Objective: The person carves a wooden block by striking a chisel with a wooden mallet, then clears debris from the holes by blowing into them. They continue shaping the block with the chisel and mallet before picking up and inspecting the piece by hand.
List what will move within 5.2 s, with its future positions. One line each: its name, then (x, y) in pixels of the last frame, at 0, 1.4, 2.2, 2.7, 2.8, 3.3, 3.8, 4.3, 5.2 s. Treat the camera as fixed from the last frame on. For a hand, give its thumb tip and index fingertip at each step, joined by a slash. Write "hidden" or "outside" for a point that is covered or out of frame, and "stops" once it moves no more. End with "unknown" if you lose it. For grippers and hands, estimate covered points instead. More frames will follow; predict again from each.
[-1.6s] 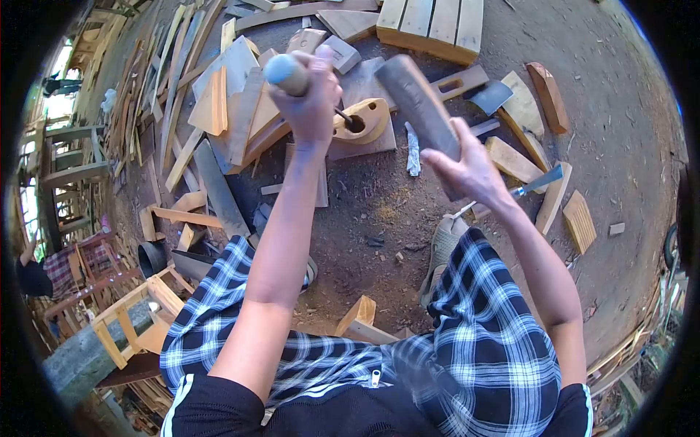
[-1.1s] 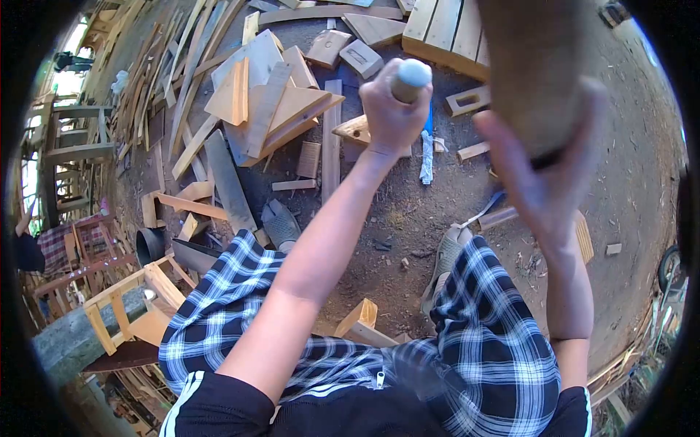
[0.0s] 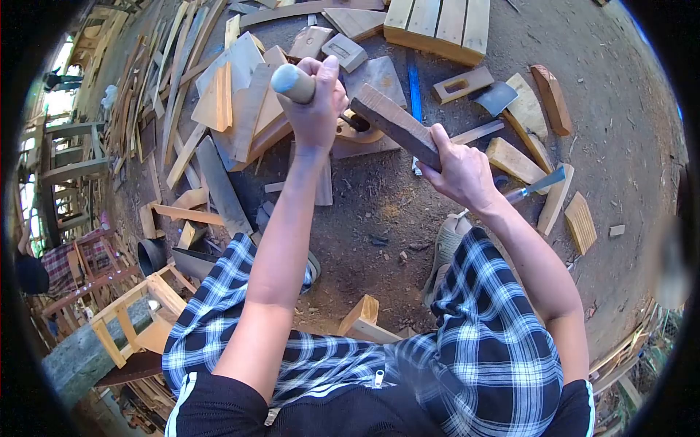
wooden-handled chisel: (311, 96) (300, 104) (335, 104) (390, 103) (383, 99) (296, 119) (287, 132) (298, 113) (325, 92)
dark wooden mallet bar: (402, 131) (399, 129) (437, 118) (432, 54) (503, 13) (403, 127) (403, 136) (403, 136) (413, 62)
left hand: (331, 58)/(323, 84) (314, 66)/(310, 89) (361, 67)/(356, 90) (409, 81)/(397, 83) (401, 82)/(391, 79) (300, 79)/(301, 103) (284, 86)/(288, 114) (289, 70)/(299, 96) (345, 58)/(340, 74)
right hand: (422, 165)/(437, 134) (425, 164)/(437, 136) (440, 152)/(458, 130) (458, 133)/(488, 87) (469, 121)/(509, 78) (425, 164)/(441, 136) (427, 173)/(438, 140) (425, 173)/(437, 140) (427, 123)/(451, 85)

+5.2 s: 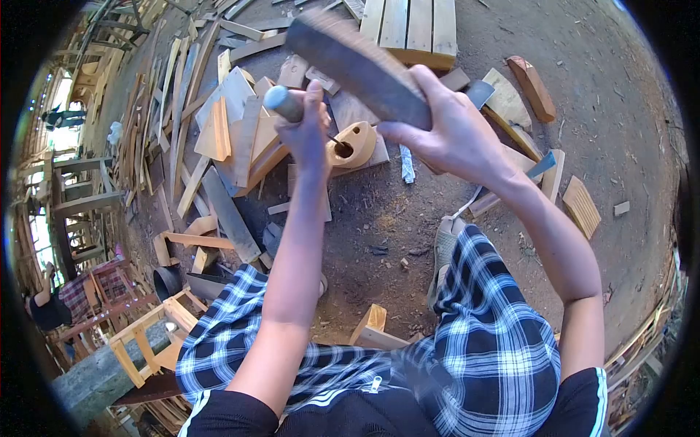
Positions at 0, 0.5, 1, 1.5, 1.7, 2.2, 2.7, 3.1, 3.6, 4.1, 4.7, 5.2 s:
wooden-handled chisel: (302, 117) (290, 119) (296, 143) (368, 139) (360, 137) (302, 136) (293, 131) (295, 128) (317, 161) (322, 142) (332, 162) (301, 181)
dark wooden mallet bar: (366, 79) (380, 148) (403, 130) (474, 44) (478, 49) (386, 147) (382, 149) (406, 139) (412, 142) (405, 138) (418, 121) (420, 124)
curved wooden block with holes: (350, 147) (350, 147) (350, 147) (350, 147) (350, 147) (350, 147) (350, 147) (350, 147) (347, 147) (345, 133) (357, 135) (351, 151)
left hand: (314, 84)/(313, 99) (311, 86)/(302, 114) (300, 114)/(305, 127) (390, 102)/(378, 122) (388, 106)/(373, 122) (312, 102)/(316, 124) (321, 110)/(315, 126) (316, 133)/(315, 109) (340, 170)/(330, 142) (353, 146)/(337, 129) (358, 163)/(340, 130) (320, 146)/(326, 155)
right hand: (387, 131)/(406, 92) (405, 181)/(411, 144) (406, 162)/(424, 139) (409, 158)/(429, 116) (430, 161)/(456, 122) (401, 179)/(414, 151) (401, 179)/(413, 149) (415, 177)/(432, 152) (418, 175)/(435, 155) (408, 165)/(425, 149) (414, 142)/(403, 91) (361, 120)/(389, 112)

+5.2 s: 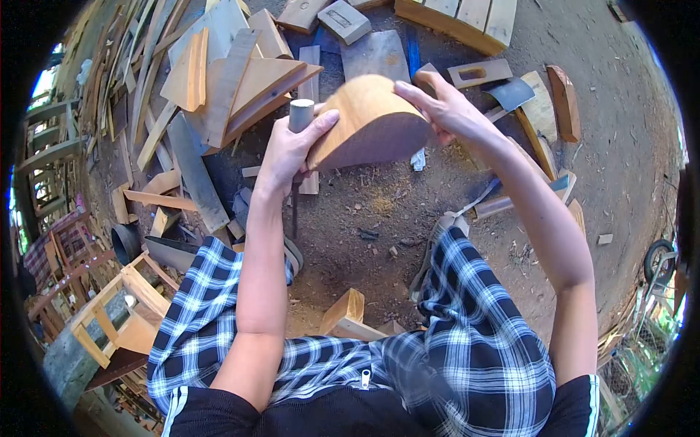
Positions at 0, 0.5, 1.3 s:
wooden-handled chisel: (297, 153) (298, 149) (317, 112)
left hand: (334, 111)/(335, 122) (338, 139)/(331, 113) (354, 101)/(348, 78)
right hand: (394, 89)/(418, 84) (417, 139)/(423, 99) (399, 162)/(413, 127)

